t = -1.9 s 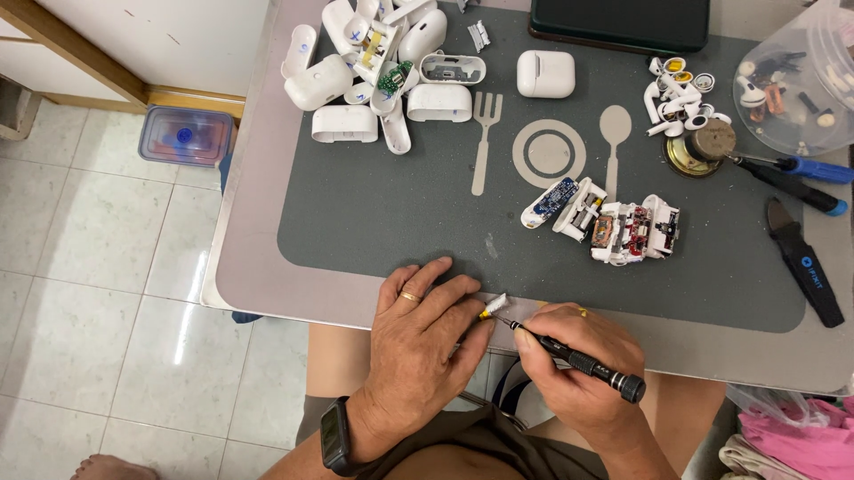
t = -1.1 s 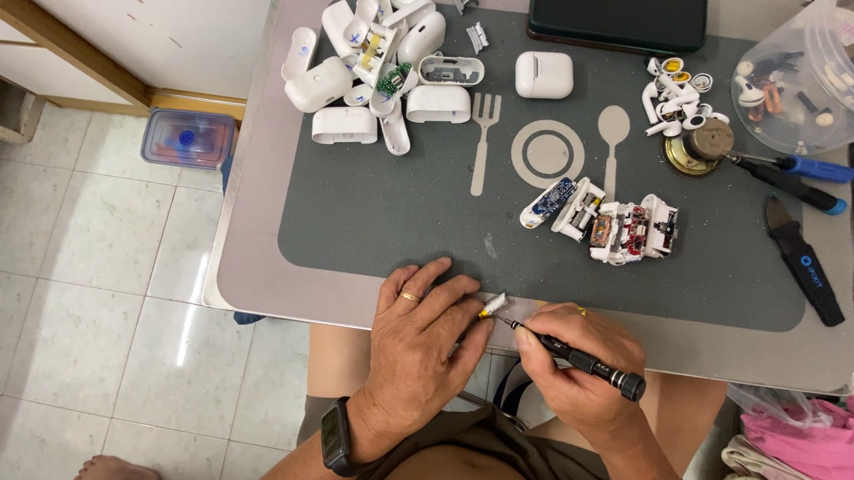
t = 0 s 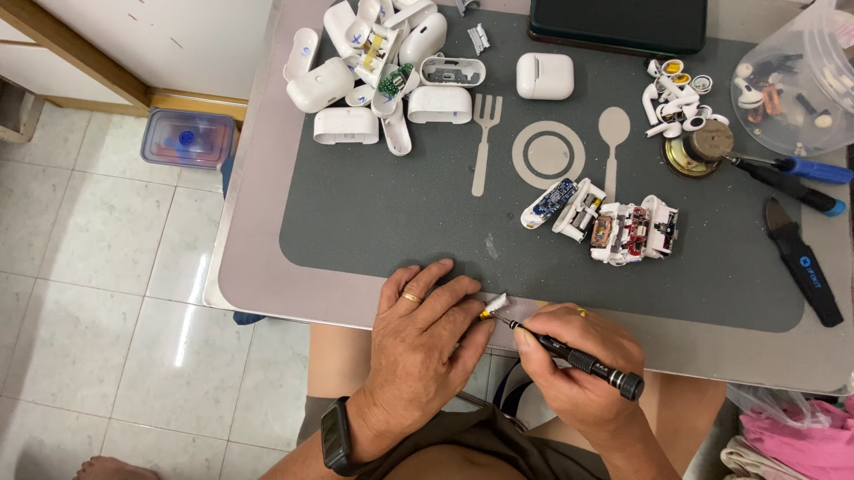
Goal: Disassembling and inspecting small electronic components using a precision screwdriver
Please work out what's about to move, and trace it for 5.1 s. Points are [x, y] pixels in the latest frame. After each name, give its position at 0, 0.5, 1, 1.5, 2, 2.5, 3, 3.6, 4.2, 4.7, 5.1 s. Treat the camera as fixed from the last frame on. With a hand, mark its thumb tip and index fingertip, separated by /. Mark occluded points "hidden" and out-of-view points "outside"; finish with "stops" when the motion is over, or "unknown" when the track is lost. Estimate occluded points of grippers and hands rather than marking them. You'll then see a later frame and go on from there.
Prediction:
black precision screwdriver: [571, 355] [573, 355] [575, 354] [574, 354] [584, 352] [543, 335] [569, 328] [568, 328] [560, 328] stops
left hand: [490, 314]/[483, 308] [490, 314]/[483, 309] [492, 315]/[484, 307] [491, 315]/[482, 308] [492, 314]/[484, 304] [494, 326]/[496, 319] [484, 298]/[486, 292] [495, 302]/[492, 300] [497, 303]/[496, 303] [496, 307]/[495, 311] [490, 299]/[493, 301]
right hand: [524, 326]/[528, 328] [526, 325]/[531, 329] [526, 325]/[531, 330] [526, 324]/[531, 330] [536, 329]/[541, 324] [519, 316]/[517, 305] [529, 322]/[537, 302] [523, 324]/[537, 305] [518, 323]/[530, 306] stops

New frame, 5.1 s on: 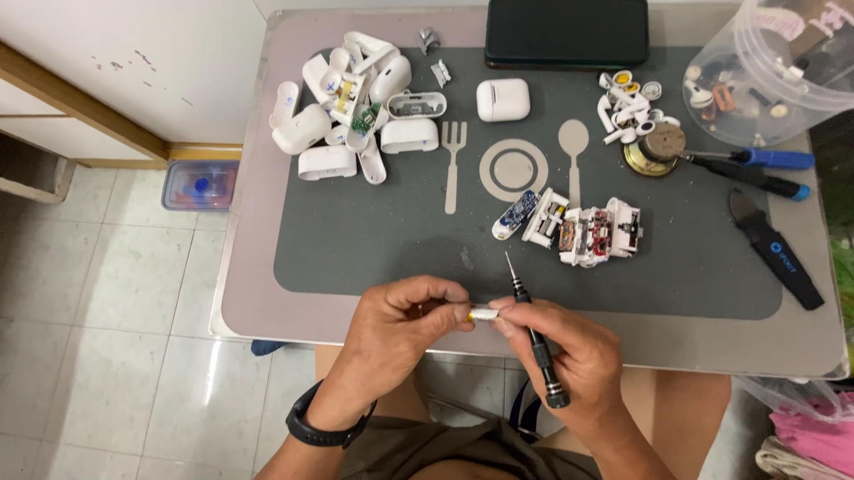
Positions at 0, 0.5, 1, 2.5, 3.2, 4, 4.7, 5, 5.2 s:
black precision screwdriver: [532, 332] [534, 330] [533, 329] [540, 323] [777, 296] [773, 288] [719, 298] [614, 280] [573, 278]
small silver battery with yellow tape: [482, 313] [482, 313] [480, 313] [495, 316] [373, 136] hidden hidden hidden hidden
blue circuit board in white oval housing: [515, 215] [515, 215] [515, 215] [515, 215] [515, 215] [513, 212] [494, 298] [491, 308] [490, 309]
left hand: [465, 307]/[468, 308] [466, 306]/[468, 306] [464, 305]/[468, 307] [492, 324]/[495, 306] [388, 161]/[379, 135] [511, 234]/[517, 185] [500, 307]/[500, 272] [493, 318]/[492, 273] [489, 322]/[487, 270]
right hand: [497, 326]/[501, 312] [502, 323]/[502, 311] [497, 325]/[501, 308] [504, 329]/[512, 306] [750, 271]/[753, 258] [762, 270]/[747, 239] [696, 296]/[674, 261] [604, 274]/[601, 237] [568, 269]/[622, 212]

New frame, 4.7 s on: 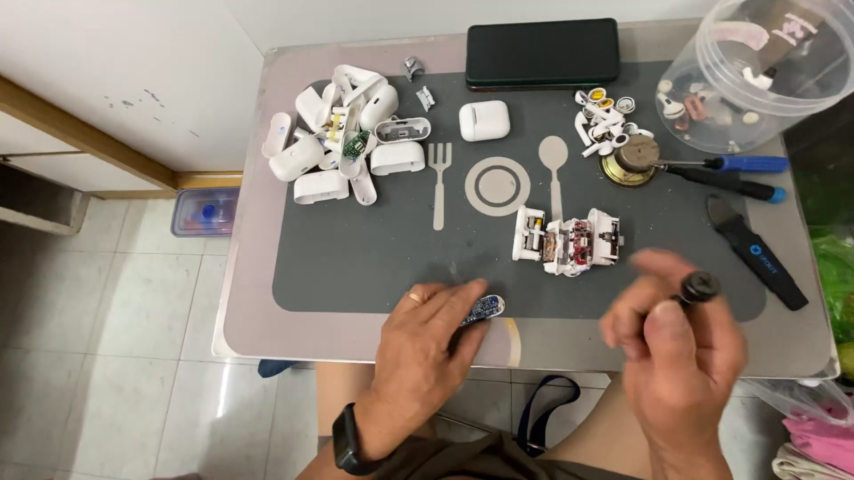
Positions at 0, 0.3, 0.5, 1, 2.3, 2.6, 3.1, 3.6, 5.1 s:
black precision screwdriver: [681, 299] [580, 287] [543, 288] [540, 291] hidden hidden hidden hidden [509, 306]
left hand: [483, 319]/[480, 285] [478, 330]/[473, 287] [474, 334]/[469, 284] [475, 329]/[471, 288] [470, 333]/[462, 309] [474, 334]/[464, 307] [475, 333]/[464, 306] [477, 333]/[465, 305] [481, 328]/[467, 298]
right hand: [659, 298]/[638, 266] [570, 282]/[567, 248] [538, 279]/[581, 223] [542, 278]/[569, 244] [496, 291]/[468, 265] [491, 290]/[461, 269] [485, 308]/[454, 273] [489, 312]/[435, 274] [514, 307]/[458, 266]

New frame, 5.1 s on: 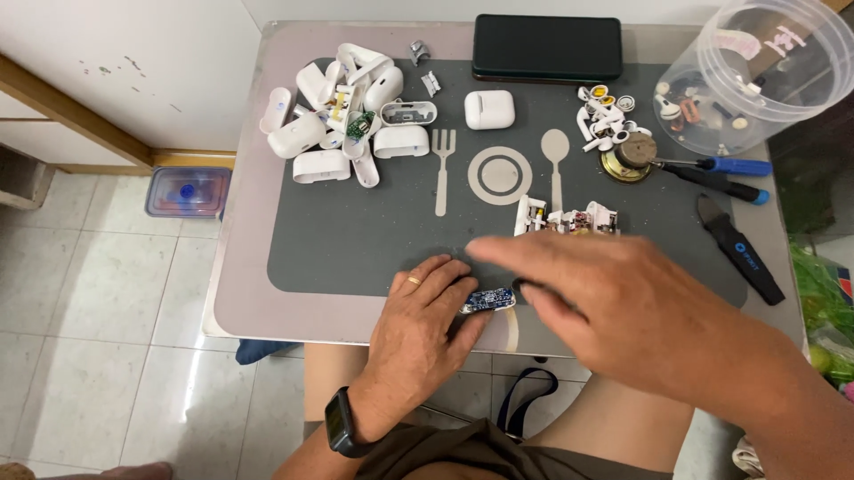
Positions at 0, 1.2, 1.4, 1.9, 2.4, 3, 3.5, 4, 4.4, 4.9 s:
right hand: [531, 287]/[479, 244] [507, 276]/[495, 240] [515, 299]/[475, 242] [529, 289]/[493, 241] [508, 296]/[495, 244] [519, 306]/[483, 243] [526, 294]/[486, 254] [512, 311]/[467, 257] [524, 301]/[501, 246] [536, 285]/[504, 229]

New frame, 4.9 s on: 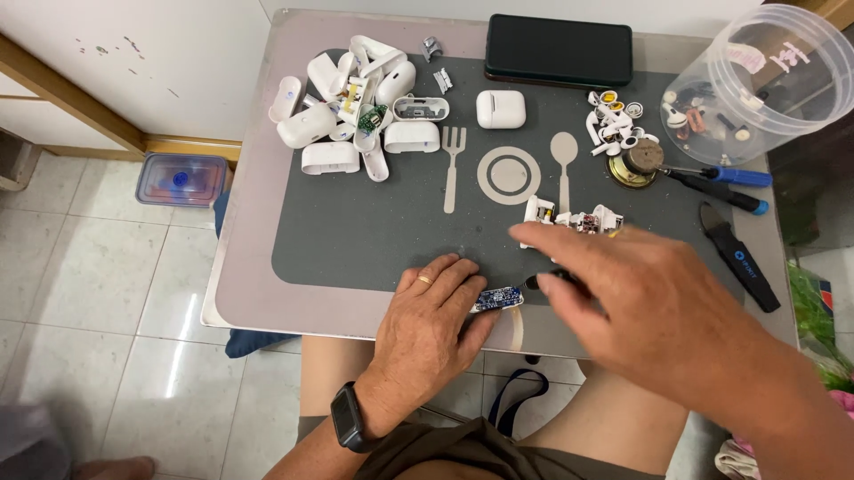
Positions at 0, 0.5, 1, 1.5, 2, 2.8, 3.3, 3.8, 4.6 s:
black precision screwdriver: [547, 277] [540, 279] [541, 285] [542, 291] [583, 287] [561, 275] [562, 275] [563, 275] [552, 282]
right hand: [550, 284]/[521, 227] [529, 289]/[504, 231] [537, 298]/[512, 248] [561, 306]/[513, 269] [575, 307]/[564, 257] [545, 277]/[517, 233] [540, 279]/[523, 227] [564, 284]/[521, 223] [540, 285]/[511, 227]

